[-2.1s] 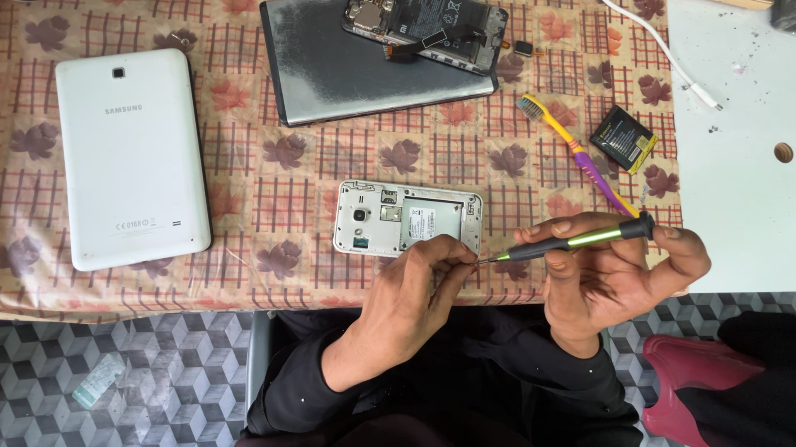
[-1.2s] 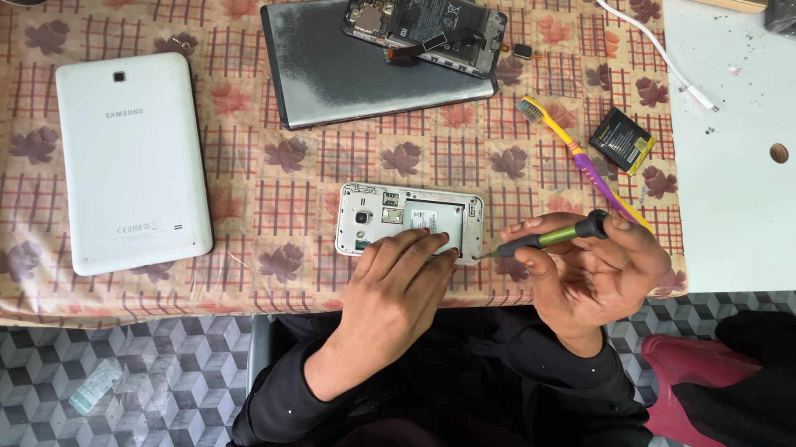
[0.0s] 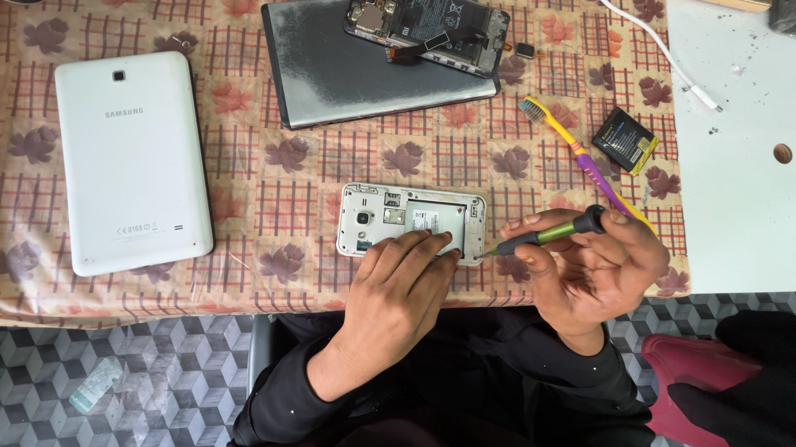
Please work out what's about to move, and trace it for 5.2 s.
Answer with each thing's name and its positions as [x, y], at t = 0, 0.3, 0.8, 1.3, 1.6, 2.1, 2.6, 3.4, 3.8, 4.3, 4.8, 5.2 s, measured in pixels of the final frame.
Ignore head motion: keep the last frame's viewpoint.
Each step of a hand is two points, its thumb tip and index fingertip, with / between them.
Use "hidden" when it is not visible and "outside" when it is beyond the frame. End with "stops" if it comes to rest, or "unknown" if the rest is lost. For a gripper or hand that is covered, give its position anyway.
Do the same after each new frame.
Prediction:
green and black screwdriver: [545, 236] [531, 248] [522, 258] [512, 246] [507, 244] [502, 240] [502, 248] [523, 193] [522, 197] [484, 198] [500, 195] [503, 189]
smartphone body with blue circuit board: [414, 223] [413, 224] [414, 225] [410, 226] [408, 227] [405, 228] [402, 230] [399, 237] stops
white phone midframe: [407, 223] [406, 224] [407, 225] [404, 225] [401, 226] [398, 228] [395, 228] [393, 236] stops
left hand: [445, 275]/[450, 254] [442, 276]/[450, 255] [454, 283]/[453, 255] [448, 281]/[448, 256] [443, 281]/[443, 258] [436, 278]/[439, 258] [434, 281]/[435, 260] [435, 285]/[432, 269] stops
right hand: [526, 244]/[606, 216] [525, 262]/[567, 232] [507, 274]/[547, 246] [508, 259]/[542, 229] [473, 252]/[537, 229] [472, 246]/[536, 218] [461, 247]/[543, 244] [507, 200]/[568, 176] [502, 200]/[566, 176] [471, 215]/[505, 170] [483, 210]/[533, 169] [494, 202]/[540, 166]

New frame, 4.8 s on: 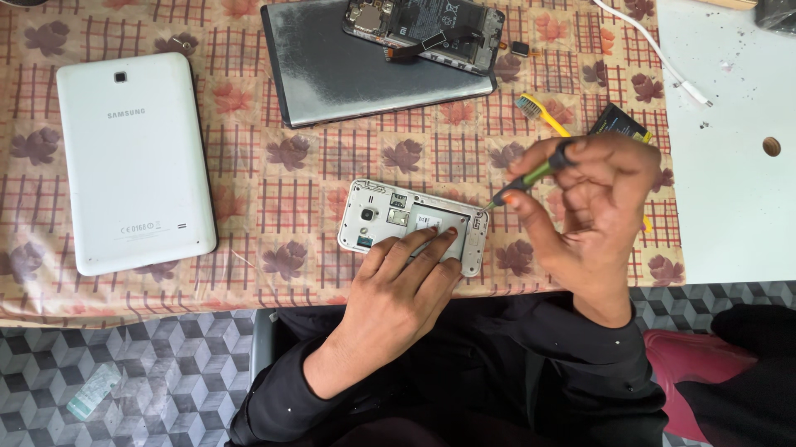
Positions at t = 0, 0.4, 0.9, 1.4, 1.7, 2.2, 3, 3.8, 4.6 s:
green and black screwdriver: [532, 176] [535, 170] [537, 177] [549, 176] [545, 178] [542, 178] [536, 187] [517, 185] [538, 197]
smartphone body with blue circuit board: [414, 227] [414, 228] [414, 229] [413, 229] [414, 229] [413, 231] [415, 232] [417, 234] [392, 234]
white phone midframe: [408, 226] [408, 226] [407, 228] [407, 228] [408, 228] [407, 230] [408, 230] [411, 233] [386, 235]
left hand: [449, 279]/[450, 263] [451, 281]/[449, 263] [449, 280]/[448, 264] [449, 281]/[447, 265] [448, 281]/[449, 265] [446, 282]/[447, 267] [448, 283]/[448, 268] [448, 285]/[451, 268] [443, 269]/[433, 257]
right hand: [511, 195]/[574, 144] [523, 186]/[579, 142] [518, 180]/[588, 136] [535, 188]/[606, 157] [530, 188]/[598, 159] [529, 191]/[596, 162] [511, 212]/[581, 162] [501, 203]/[488, 177] [501, 238]/[619, 136]

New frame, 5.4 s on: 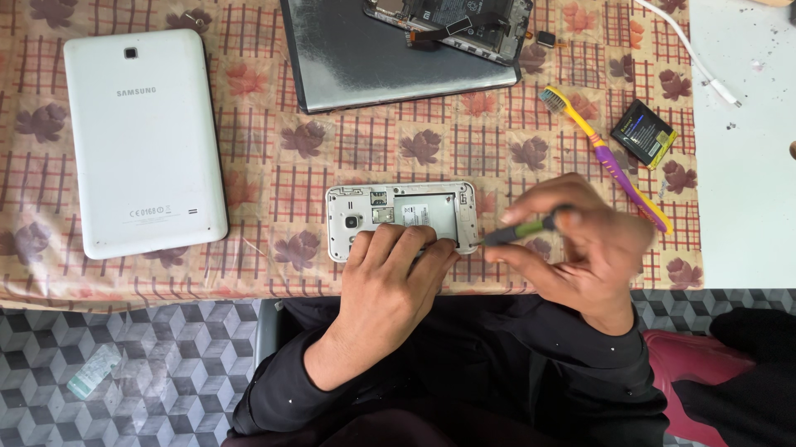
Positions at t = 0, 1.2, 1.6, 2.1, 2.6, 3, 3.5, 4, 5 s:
green and black screwdriver: [525, 230] [535, 233] [538, 231] [556, 232] [579, 221] [572, 221] [569, 219] [611, 187] [507, 245]
smartphone body with blue circuit board: [403, 222] [402, 224] [400, 223] [396, 224] [388, 226] [384, 227] [384, 227] [378, 228] [369, 225]
white phone midframe: [397, 222] [395, 224] [394, 223] [390, 224] [382, 226] [379, 227] [379, 227] [373, 228] [365, 225]
left hand: [453, 260]/[446, 245] [452, 262]/[445, 249] [441, 264]/[449, 245] [455, 261]/[462, 246] [438, 249]/[449, 224] [430, 256]/[448, 242] [444, 260]/[442, 249] [444, 216]/[459, 199] [419, 263]/[415, 223]
right hand: [492, 261]/[548, 202] [531, 240]/[595, 203] [522, 250]/[583, 206] [538, 244]/[600, 205] [557, 224]/[644, 192] [557, 226]/[643, 193] [554, 226]/[641, 196] [594, 192]/[709, 166] [504, 257]/[536, 269]

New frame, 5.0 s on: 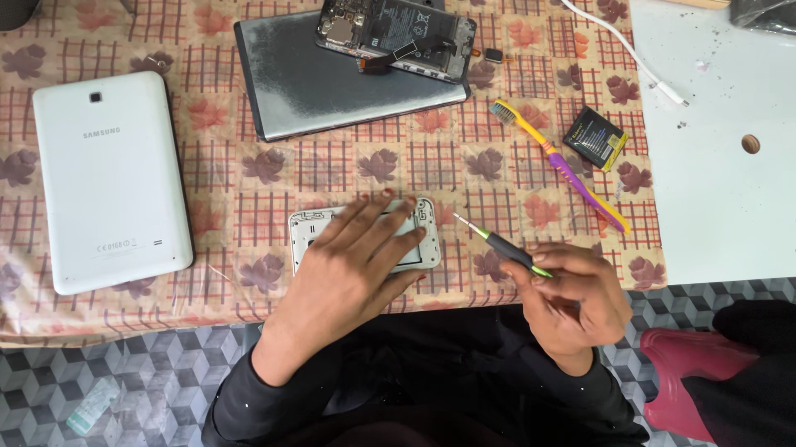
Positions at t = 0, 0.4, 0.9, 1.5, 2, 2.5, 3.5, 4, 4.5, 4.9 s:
green and black screwdriver: [512, 252] [524, 200] [510, 198] stops
smartphone body with blue circuit board: [366, 238] [361, 237] [375, 247] [372, 243] [394, 264] [385, 252] [389, 238] [362, 244] [357, 248] [372, 235]
white phone midframe: [361, 238] [355, 237] [369, 247] [366, 242] [388, 266] [380, 252] [383, 236] [357, 239] [355, 241] [371, 228]
left hand: [420, 275]/[414, 234] [413, 267]/[394, 260] [420, 278]/[408, 259] [403, 271]/[401, 264] [362, 279]/[376, 255] [367, 292]/[365, 272] [381, 272]/[389, 249] [381, 316]/[383, 268] [382, 330]/[373, 288] [377, 317]/[384, 280]
right hand: [510, 264]/[544, 275] [541, 226]/[535, 214] [432, 262]/[425, 250] [438, 264]/[423, 247] [459, 255]/[447, 248] [466, 253]/[456, 243] [444, 265]/[441, 250] [416, 285]/[407, 272] [386, 299]/[383, 286] [494, 242]/[497, 216]

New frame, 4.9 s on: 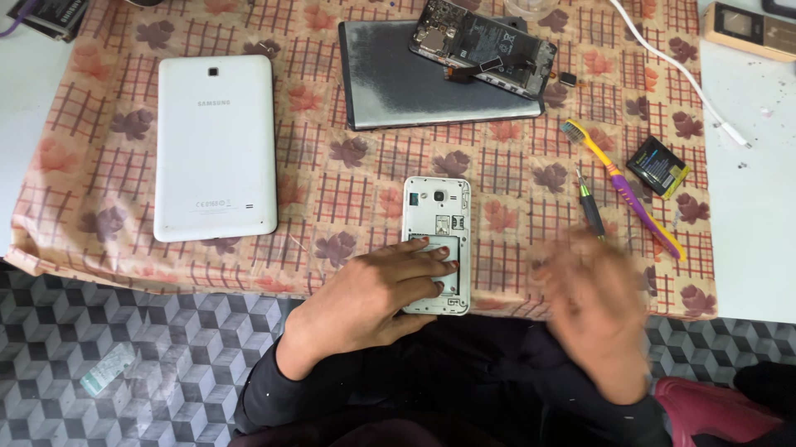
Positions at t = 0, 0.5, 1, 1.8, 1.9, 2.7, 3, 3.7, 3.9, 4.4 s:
green and black screwdriver: [595, 222] [611, 234] [551, 214] [507, 202] [504, 200] [500, 199] [508, 192] [512, 192] [510, 190] [510, 198]
smartphone body with blue circuit board: [437, 245] [443, 232] [446, 230] [444, 227] stops
white phone midframe: [437, 238] [445, 225] [447, 224] [444, 221] stops
left hand: [428, 324]/[440, 289] [458, 311]/[452, 278] [463, 311]/[457, 277] [461, 308]/[455, 271] stops
right hand: [550, 268]/[557, 243] [631, 251]/[653, 236] [571, 220]/[636, 184] [523, 208]/[561, 187] [513, 210]/[554, 186] [496, 218]/[543, 184] [504, 211]/[554, 171] [510, 214]/[563, 178] [506, 211]/[560, 170] [506, 216]/[558, 184]

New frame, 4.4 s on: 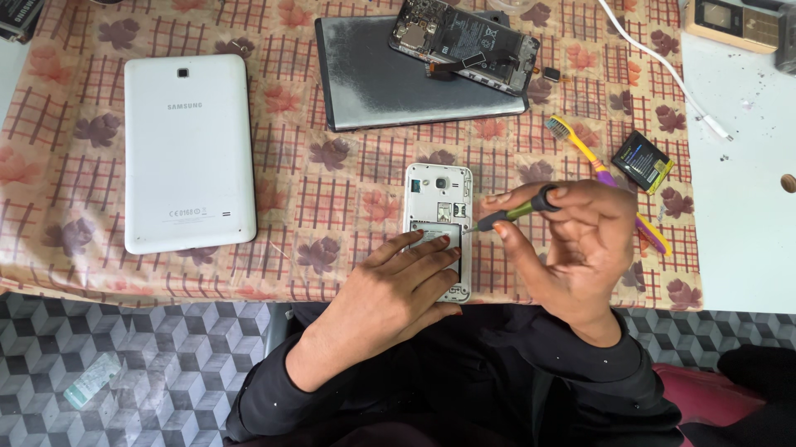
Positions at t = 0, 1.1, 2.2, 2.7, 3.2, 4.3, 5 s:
green and black screwdriver: [514, 212] [522, 206] [573, 180] [595, 194] [596, 202] [553, 170] [544, 180]
white phone midframe: [438, 226] [437, 225] [438, 225] [441, 226] [435, 220] [303, 197] [304, 201]
left hand: [457, 315]/[451, 278] [455, 315]/[449, 278] [451, 309]/[451, 277] [459, 303]/[456, 274] [452, 300]/[434, 265] [346, 223]/[328, 232] [355, 222]/[338, 229]
right hand: [504, 223]/[558, 191] [504, 222]/[572, 183] [547, 180]/[549, 173] [557, 190]/[567, 186] [552, 206]/[569, 197] [548, 187]/[567, 150] [538, 185]/[551, 150]

